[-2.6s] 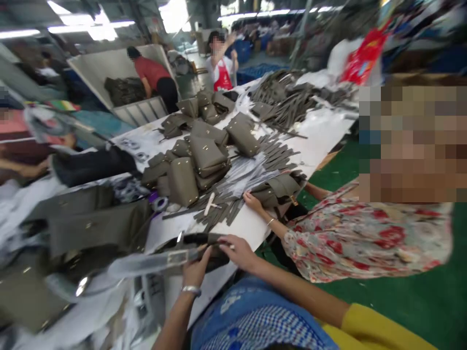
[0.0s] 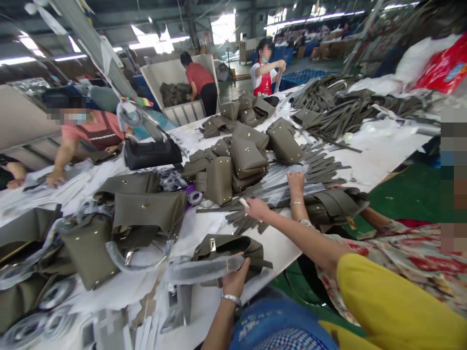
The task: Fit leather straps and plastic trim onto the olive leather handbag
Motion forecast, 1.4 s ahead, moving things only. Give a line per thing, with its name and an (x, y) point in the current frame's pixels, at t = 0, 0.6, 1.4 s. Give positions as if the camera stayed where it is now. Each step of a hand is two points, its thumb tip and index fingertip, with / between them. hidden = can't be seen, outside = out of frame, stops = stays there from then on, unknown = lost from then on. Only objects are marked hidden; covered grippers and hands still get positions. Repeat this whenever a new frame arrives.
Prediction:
small white pen-shaped tool: (245, 204) (282, 238) (270, 249)
right hand: (247, 209)/(247, 207) (279, 244)/(277, 251) (263, 258)/(257, 260)

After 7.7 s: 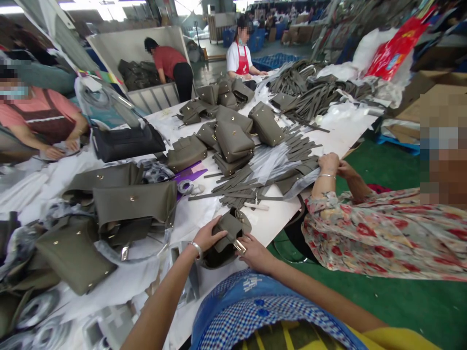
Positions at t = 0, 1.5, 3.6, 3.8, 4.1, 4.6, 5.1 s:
olive leather strap in plastic sleeve: hidden hidden (270, 153) (255, 160) (230, 188) (197, 228) (190, 244)
left hand: (226, 233)/(222, 216) (194, 267)/(196, 259) unknown
right hand: (239, 260)/(234, 256) (239, 257)/(235, 250) (256, 154)/(255, 157) (246, 160)/(243, 163) (221, 194)/(218, 200) (250, 186)/(247, 187) (246, 206)/(240, 206)

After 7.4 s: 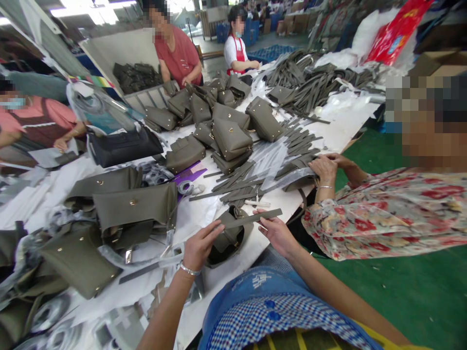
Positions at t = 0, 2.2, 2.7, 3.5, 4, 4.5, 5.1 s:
olive leather strap in plastic sleeve: (204, 241) (249, 236) (241, 236) (208, 244) (206, 244) (193, 248) (197, 237)
right hand: (262, 218)/(259, 211) (265, 224)/(263, 222) (269, 218)/(264, 222) (265, 218)/(260, 219) (265, 219)/(260, 220) (254, 219)/(244, 221) (239, 217)/(234, 208)

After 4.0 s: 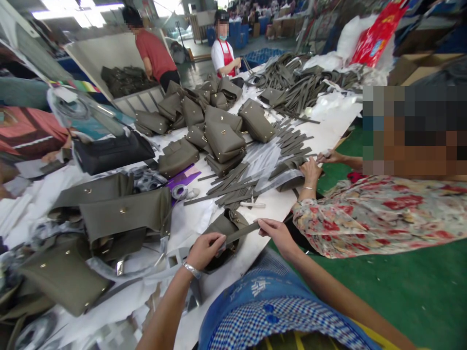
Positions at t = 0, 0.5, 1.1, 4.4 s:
olive leather handbag with gold buckles: (224, 238) (223, 239) (225, 240) (240, 240)
olive leather strap in plastic sleeve: (201, 250) (187, 256) (191, 244) (202, 247)
left hand: (226, 237)/(224, 249) (237, 232)/(234, 245) (230, 223)/(227, 235) (245, 230)/(243, 220)
right hand: (259, 221)/(255, 223) (249, 222)/(239, 224) (234, 221)/(229, 211) unknown

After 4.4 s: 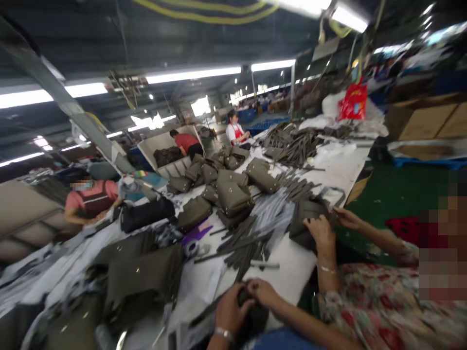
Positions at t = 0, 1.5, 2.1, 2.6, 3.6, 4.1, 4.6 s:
olive leather strap in plastic sleeve: (201, 319) (194, 321) (191, 325) (191, 321) (191, 320) (188, 325) (190, 326)
left hand: (249, 298)/(247, 285) (245, 298)/(242, 289) (244, 295)/(239, 293) stops

